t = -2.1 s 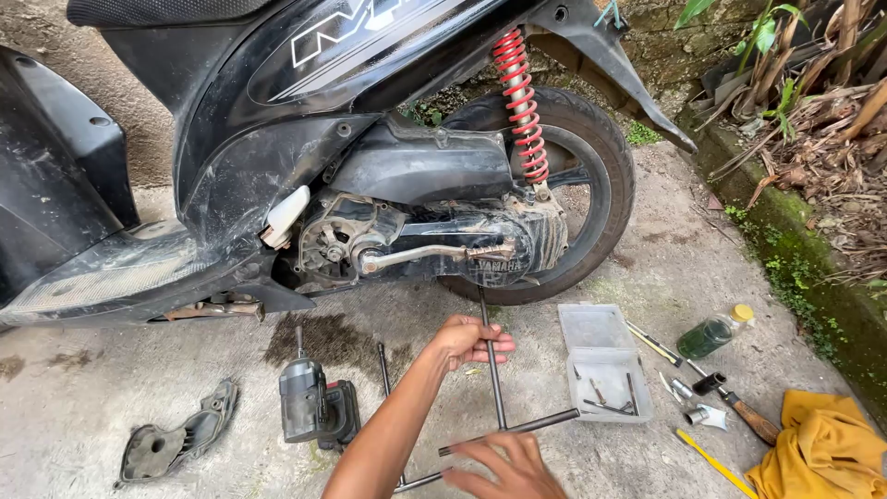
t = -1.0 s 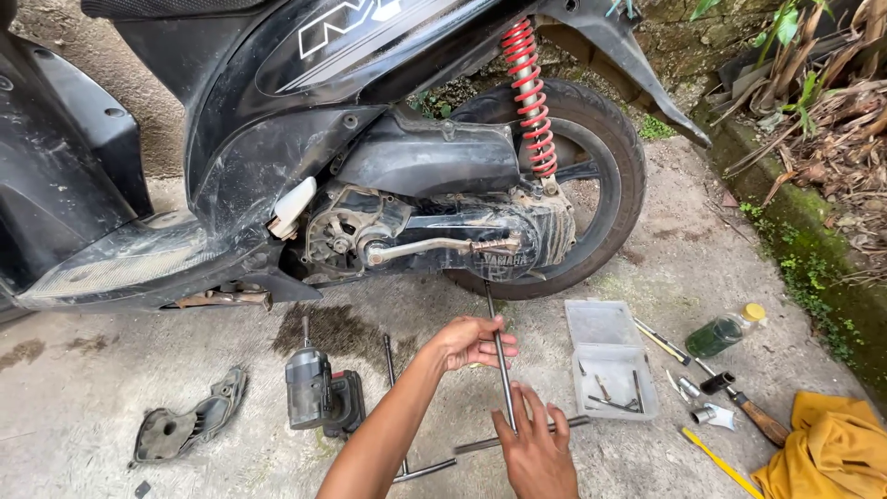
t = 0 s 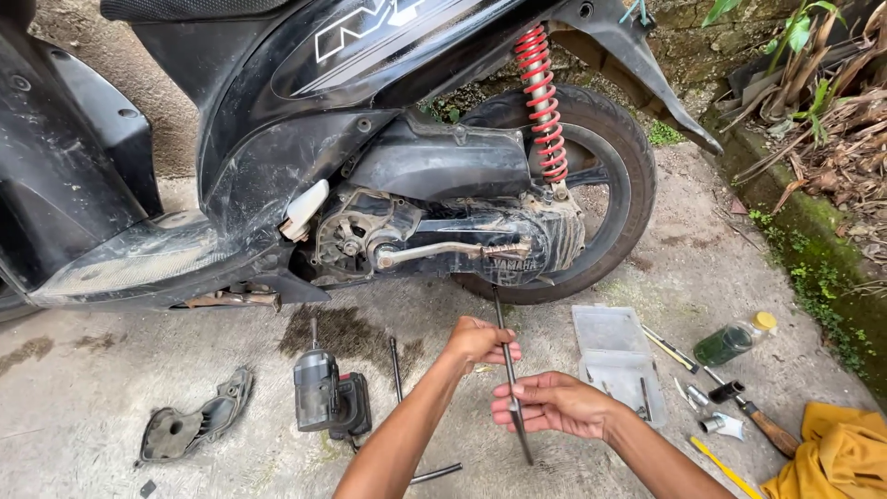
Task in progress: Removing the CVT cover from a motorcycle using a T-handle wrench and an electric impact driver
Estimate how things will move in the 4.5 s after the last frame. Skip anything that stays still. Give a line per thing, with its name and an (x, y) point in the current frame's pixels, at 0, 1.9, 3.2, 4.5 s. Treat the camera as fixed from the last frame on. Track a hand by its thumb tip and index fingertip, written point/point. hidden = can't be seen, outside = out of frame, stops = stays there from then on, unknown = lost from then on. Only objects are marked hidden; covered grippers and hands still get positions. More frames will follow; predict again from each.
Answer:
left hand: (511, 335)/(512, 338) (530, 439)/(494, 422) (499, 423)/(526, 412) (497, 447)/(512, 449)
right hand: (518, 385)/(500, 395) (508, 365)/(503, 372) (498, 359)/(495, 367) (498, 353)/(493, 363)

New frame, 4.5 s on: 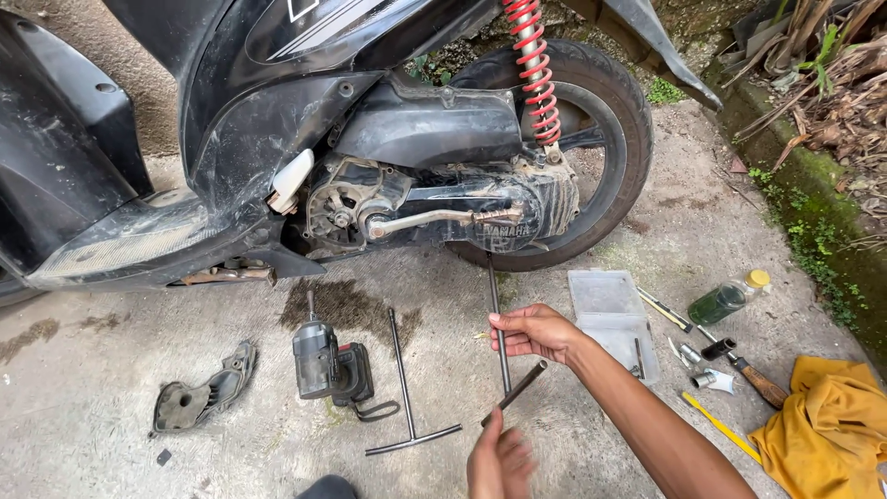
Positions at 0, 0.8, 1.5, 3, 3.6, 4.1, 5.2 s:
left hand: (495, 409)/(509, 411) (525, 392)/(468, 370) (511, 399)/(496, 372) (498, 292)/(502, 304) (504, 295)/(493, 318) (506, 303)/(497, 316) (501, 306)/(506, 315)
right hand: (494, 319)/(490, 328) (488, 314)/(487, 323) (488, 315)/(487, 325) (497, 341)/(496, 355) (498, 353)/(493, 363) (496, 352)/(489, 362) (498, 356)/(485, 369)

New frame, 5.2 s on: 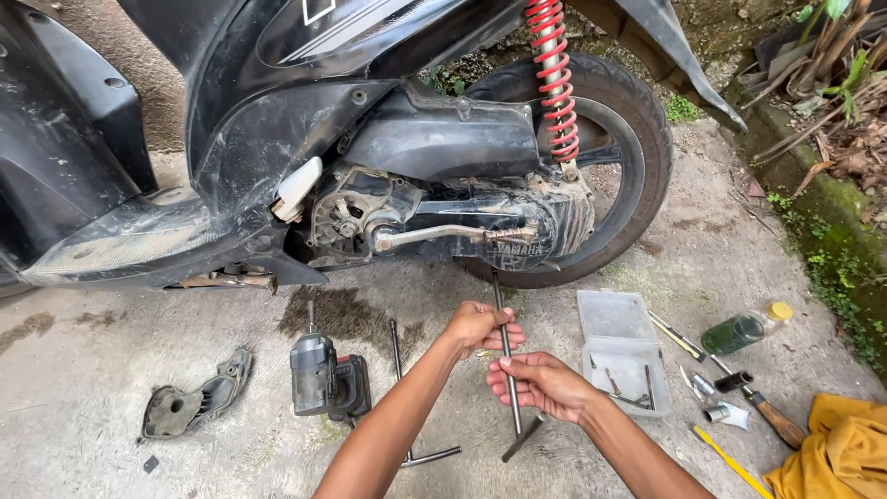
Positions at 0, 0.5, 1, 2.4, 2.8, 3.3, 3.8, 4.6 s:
steel T-handle wrench: (509, 366) (512, 363) (504, 353) (497, 362) (499, 355) (515, 347) (487, 353) (501, 356)
left hand: (509, 312)/(513, 321) (512, 308)/(514, 316) (488, 265)/(494, 263) (503, 291)/(500, 301) (486, 265)/(495, 265) (484, 262)/(496, 262) (481, 264)/(490, 273) (485, 264)/(495, 271)
right hand: (504, 361)/(491, 373) (508, 355)/(493, 364) (504, 345)/(492, 355) (498, 343)/(480, 351) (497, 345)/(493, 357) (509, 321)/(514, 357) (488, 351)/(468, 348) (502, 349)/(487, 350)

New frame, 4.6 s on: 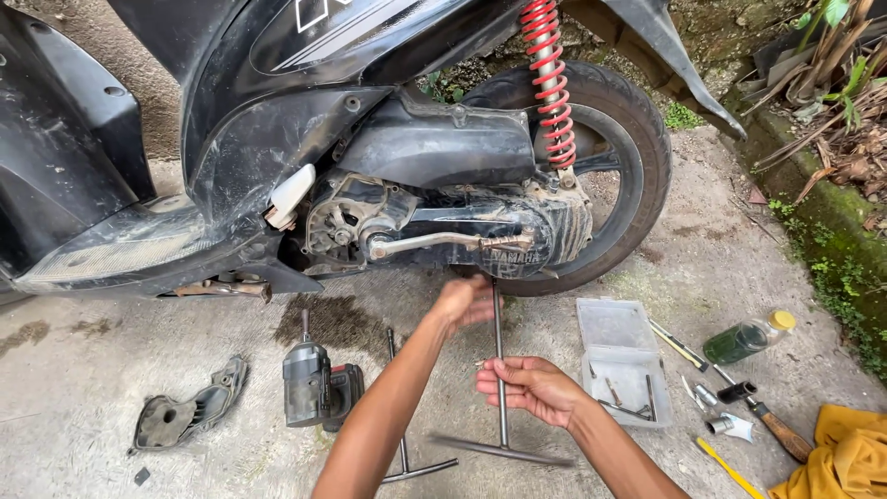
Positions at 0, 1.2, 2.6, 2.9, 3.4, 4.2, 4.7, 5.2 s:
steel T-handle wrench: (500, 374) (627, 430) (439, 374) (426, 365) (417, 367) (417, 378) stops
left hand: (484, 279)/(494, 286) (595, 371)/(590, 369) (428, 285)/(429, 279) (424, 285)/(427, 278) (415, 328)/(420, 317) (415, 331)/(418, 324) stops
right hand: (501, 368)/(485, 368) (617, 434)/(603, 441) (429, 345)/(420, 362) (416, 333)/(405, 346) (412, 341)/(400, 355) stops

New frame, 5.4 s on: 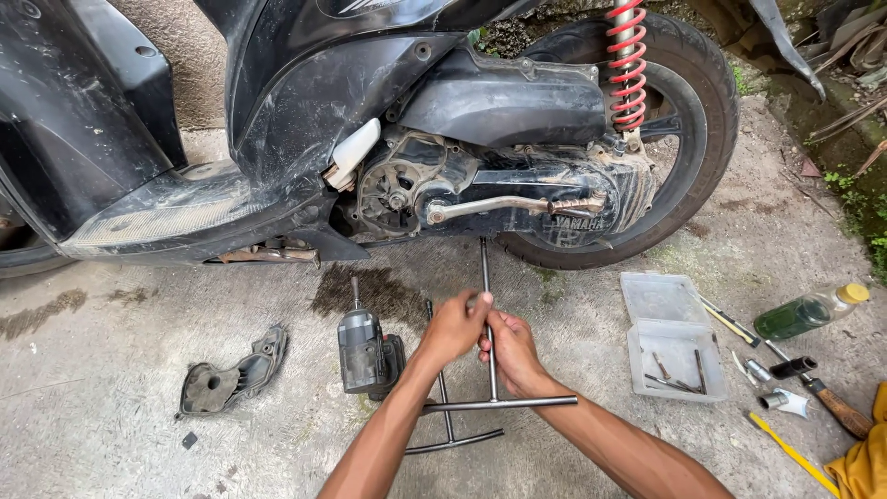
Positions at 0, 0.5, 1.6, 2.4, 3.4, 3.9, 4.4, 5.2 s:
steel T-handle wrench: (491, 335) (483, 333) (485, 339) (477, 338) (473, 330) (485, 331) (470, 327) (475, 334)
left hand: (494, 301)/(485, 298) (503, 359)/(457, 325) (481, 328)/(489, 354) (492, 396)/(475, 373) (471, 379)/(465, 354) (486, 393)/(470, 398) (458, 371)/(475, 348) (458, 365)/(495, 352)
right hand: (489, 309)/(477, 320) (494, 303)/(472, 309) (482, 313)/(472, 325) (478, 310)/(469, 320) (473, 302)/(467, 310) (484, 312)/(464, 312) (472, 310)/(462, 310) (472, 304)/(465, 311)

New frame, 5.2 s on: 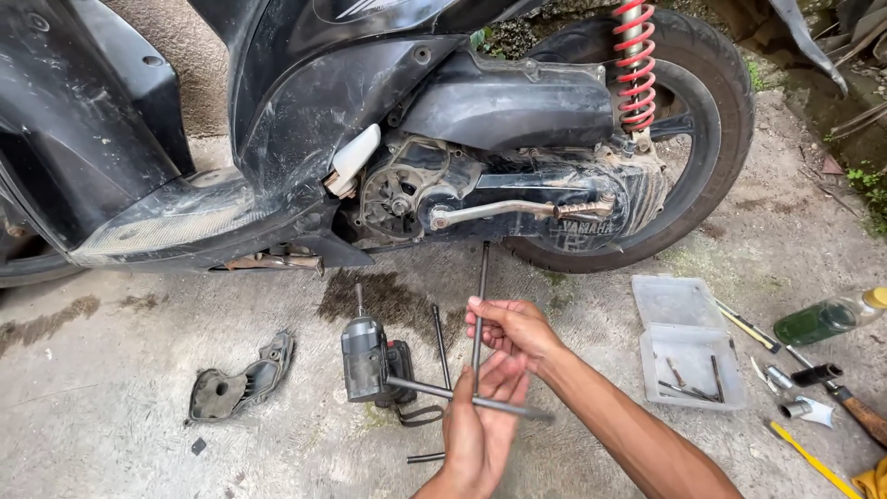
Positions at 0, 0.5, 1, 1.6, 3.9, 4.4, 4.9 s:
steel T-handle wrench: (478, 335) (478, 330) (492, 327) (504, 327) (495, 317) (497, 330) (503, 322)
left hand: (461, 367)/(498, 354) (459, 384)/(506, 380) (513, 388)/(491, 401) (507, 381)/(537, 377) (579, 374)/(556, 399) (547, 367)/(533, 399) (399, 367)/(432, 383)
right hand: (476, 306)/(469, 313) (484, 297)/(473, 306) (492, 293)/(482, 303) (493, 288)/(487, 300) unknown

